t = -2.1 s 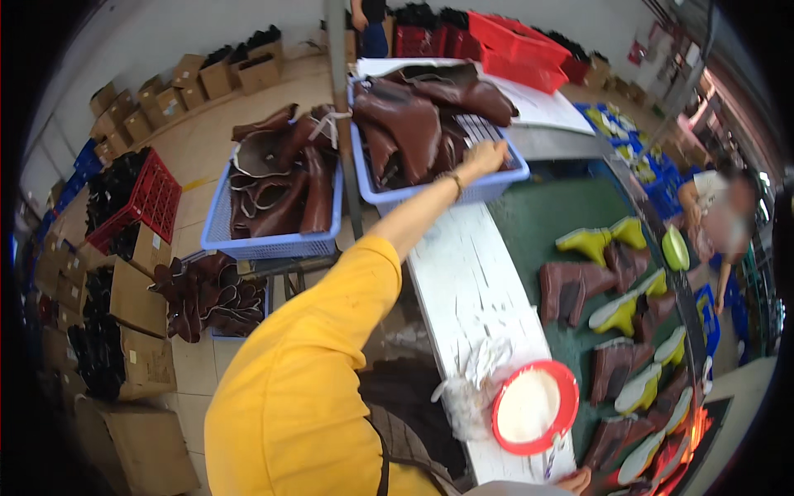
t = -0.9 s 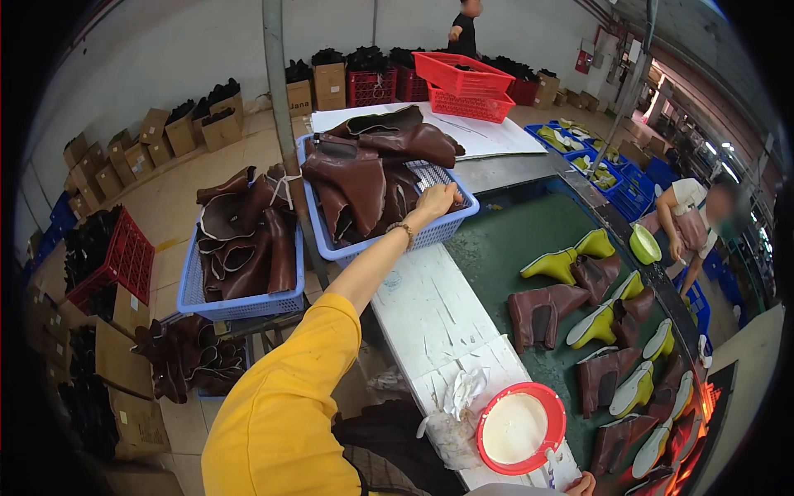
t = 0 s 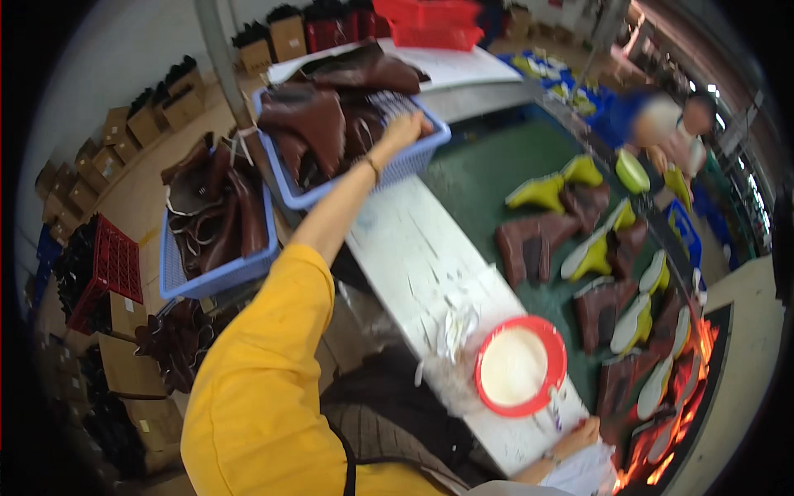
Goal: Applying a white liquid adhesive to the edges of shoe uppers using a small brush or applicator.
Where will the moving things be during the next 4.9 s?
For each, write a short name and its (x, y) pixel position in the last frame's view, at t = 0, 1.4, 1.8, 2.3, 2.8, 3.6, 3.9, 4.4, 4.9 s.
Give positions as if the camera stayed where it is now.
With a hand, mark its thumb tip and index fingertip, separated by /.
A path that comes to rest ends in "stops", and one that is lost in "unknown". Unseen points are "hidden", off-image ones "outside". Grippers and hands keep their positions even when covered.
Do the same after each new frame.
brown leather boot upper: (308, 125) (308, 125) (308, 125) (308, 125) (308, 125) (308, 125) (308, 125) (326, 131) (374, 38)
left hand: (428, 118)/(433, 135) (636, 261)/(638, 259) (601, 325)/(616, 304) outside outside outside (471, 491)/(478, 494) (351, 89)/(358, 77) (344, 44)/(353, 27)
right hand: (594, 422)/(582, 431) (568, 410)/(563, 411) (568, 406)/(564, 406) (566, 405)/(565, 404) (564, 412)/(564, 408) (571, 421)/(568, 419) (573, 418)/(567, 415) (560, 420)/(551, 416) (559, 419)/(557, 411)

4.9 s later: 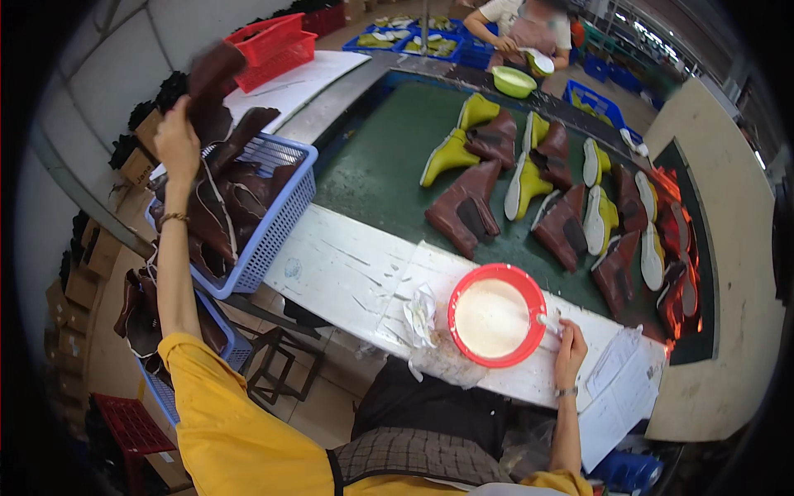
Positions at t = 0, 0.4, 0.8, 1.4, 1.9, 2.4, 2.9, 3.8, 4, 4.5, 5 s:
white and purple toothbrush: (552, 327) (545, 304) (528, 324) (497, 302) (507, 309) (506, 305) (523, 317) (502, 310) (521, 302) (512, 309) (488, 334)
brown leather boot upper: (208, 97) (312, 217) (359, 293) (384, 348) (390, 328) (391, 328) (376, 281) (412, 270) (432, 296) (441, 263) (439, 247)
left hand: (185, 119)/(185, 100) (269, 216)/(278, 175) (398, 284)/(379, 222) (421, 327)/(428, 310) (427, 296)/(437, 276) (423, 296)/(433, 275) (390, 266)/(366, 208) (381, 312)/(379, 278) (394, 334)/(393, 305) (419, 314)/(411, 275) (423, 282)/(417, 254)
right hand: (569, 327)/(563, 322) (562, 317)/(561, 308) (541, 333)/(540, 330) (512, 309)/(515, 295) (507, 317)/(510, 304) (511, 313)/(513, 298) (534, 321)/(535, 316) (507, 323)/(510, 312) (519, 311)/(520, 304) (515, 314)/(520, 301) (495, 342)/(499, 330)

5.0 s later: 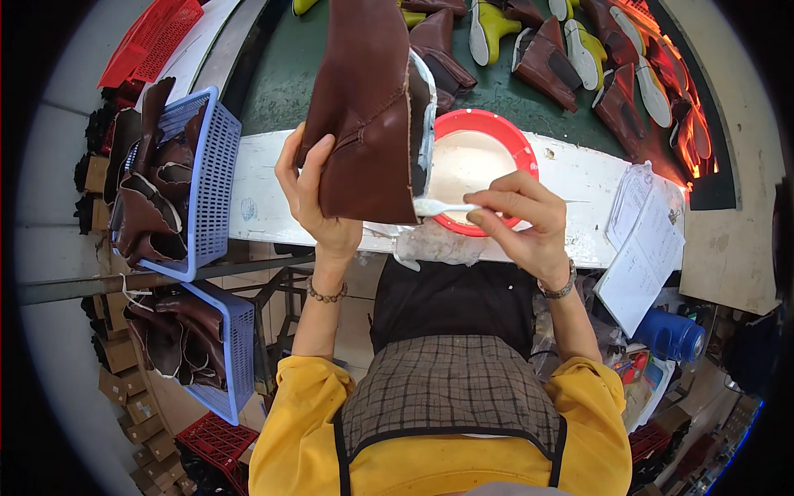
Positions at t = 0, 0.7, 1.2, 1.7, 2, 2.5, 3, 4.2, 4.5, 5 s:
white and purple toothbrush: (452, 207) (486, 148) (475, 145) (508, 175) (499, 159) (463, 139) (547, 138) (503, 166) (503, 168) (522, 170)
brown leather boot upper: (370, 118) (366, 195) (378, 218) (348, 192) (361, 210) (354, 185) (347, 103) (306, 94) (314, 89) (335, 145)
left hand: (360, 166)/(332, 136) (289, 251)/(288, 213) (293, 236)/(293, 228) (278, 254)/(278, 223) (284, 259)/(284, 233) (326, 175)/(335, 164) (317, 150)/(327, 148) (275, 169)/(274, 184) (276, 170)/(277, 180) (291, 218)/(288, 176)
right hand: (477, 212)/(477, 195) (517, 153)/(513, 138) (506, 156)/(501, 141) (528, 175)/(527, 166) (530, 166)/(528, 153) (491, 151)/(487, 140) (560, 154)/(560, 147) (514, 164)/(518, 164) (515, 164)/(520, 165) (539, 181)/(541, 174)

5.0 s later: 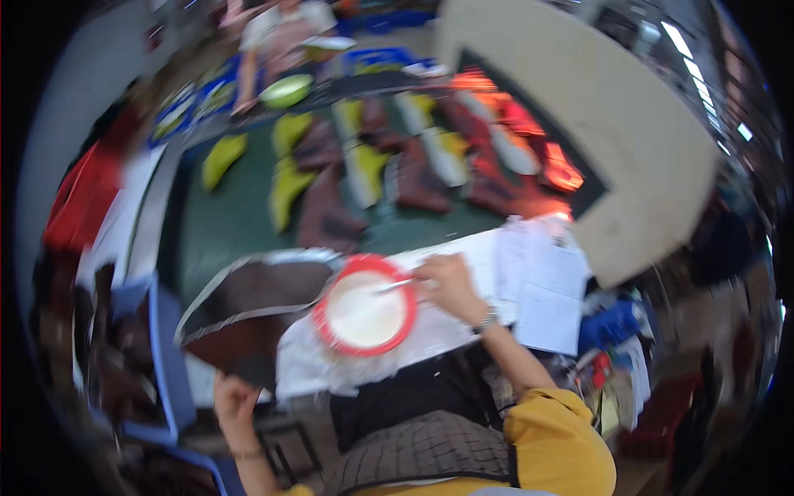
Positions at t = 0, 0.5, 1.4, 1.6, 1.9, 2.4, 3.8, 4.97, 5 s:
white and purple toothbrush: (397, 285) (341, 270) (308, 292) (330, 283) (423, 224) (429, 242) (423, 241) (431, 244) (430, 243)
brown leather boot upper: (252, 316) (309, 337) (371, 351) (354, 351) (240, 295) (244, 246) stops
left hand: (238, 382)/(224, 349) (267, 403)/(264, 365) (304, 405)/(320, 360) (298, 408)/(307, 363) (245, 359)/(245, 338) (244, 269)/(213, 267) (236, 335)/(188, 306) (259, 358)/(231, 345) (259, 358)/(231, 345)
right hand: (414, 288)/(414, 281) (369, 265)/(363, 254) (333, 273)/(326, 263) (346, 269)/(338, 260) (420, 232)/(415, 235) (432, 249)/(427, 255) (428, 251)/(422, 253) (438, 240)/(433, 237) (437, 239)/(433, 237)

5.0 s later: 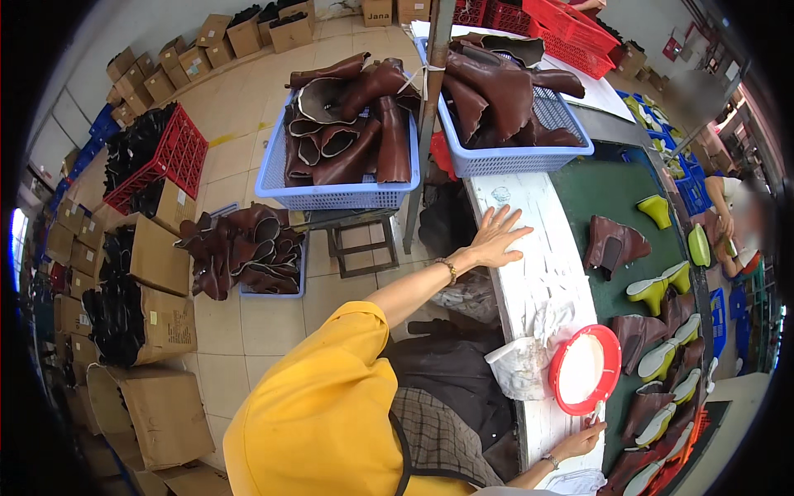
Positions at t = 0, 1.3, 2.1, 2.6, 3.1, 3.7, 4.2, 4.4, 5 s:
white and purple toothbrush: (598, 418) (588, 419) (585, 410) (585, 419) (597, 391) (583, 414) (577, 404) (586, 424) (591, 416)
brown leather boot upper: (499, 93) (490, 87) (533, 188) (518, 226) (523, 227) (526, 216) (509, 81) (565, 117) (552, 118)
left hand: (520, 258)/(530, 229) (463, 64)/(489, 51) (533, 166)/(541, 171) (551, 191)/(539, 196) (551, 223)/(556, 183) (549, 223)/(547, 190) (531, 84)/(523, 37) (555, 115)/(556, 93) (360, 96)/(361, 70)
right hand: (604, 424)/(599, 419) (599, 422)/(590, 419) (595, 421)/(588, 418) (595, 425)/(583, 422) (598, 406)/(604, 403) (589, 423)/(574, 430) (585, 418)/(571, 424) (588, 429)/(573, 429) (596, 423)/(576, 425)

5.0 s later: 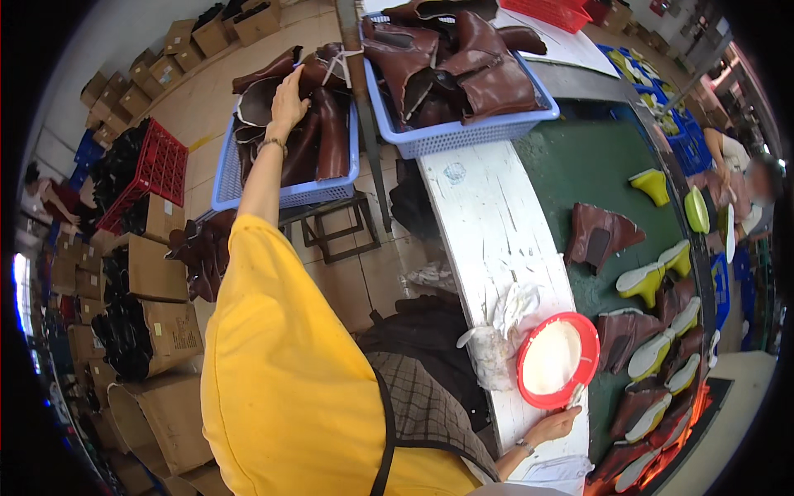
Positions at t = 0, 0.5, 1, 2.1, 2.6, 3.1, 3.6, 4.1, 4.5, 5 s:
white and purple toothbrush: (574, 399) (571, 406) (573, 400) (590, 370) (593, 363) (561, 380) (577, 381) (590, 363) (578, 377) (579, 376)
brown leather boot upper: (308, 77) (307, 82) (485, 222) (517, 326) (531, 318) (508, 242) (527, 242) (564, 306) (591, 308) (610, 294)
left hand: (297, 92)/(294, 66) (269, 81)/(273, 66) (511, 218)/(519, 192) (555, 331)/(558, 326) (567, 315)/(571, 308) (497, 268)/(536, 209) (473, 255)/(524, 238) (495, 326)/(548, 313) (533, 323)/(590, 306) (568, 323)/(617, 289)
right hand: (580, 407)/(560, 408) (575, 412)/(557, 415) (568, 406)/(572, 402) (586, 386)/(596, 384) (589, 380)/(598, 379) (565, 393)/(567, 396) (573, 395)/(578, 394) (589, 379)/(598, 380) (583, 391)/(593, 388) (582, 392)/(595, 391)

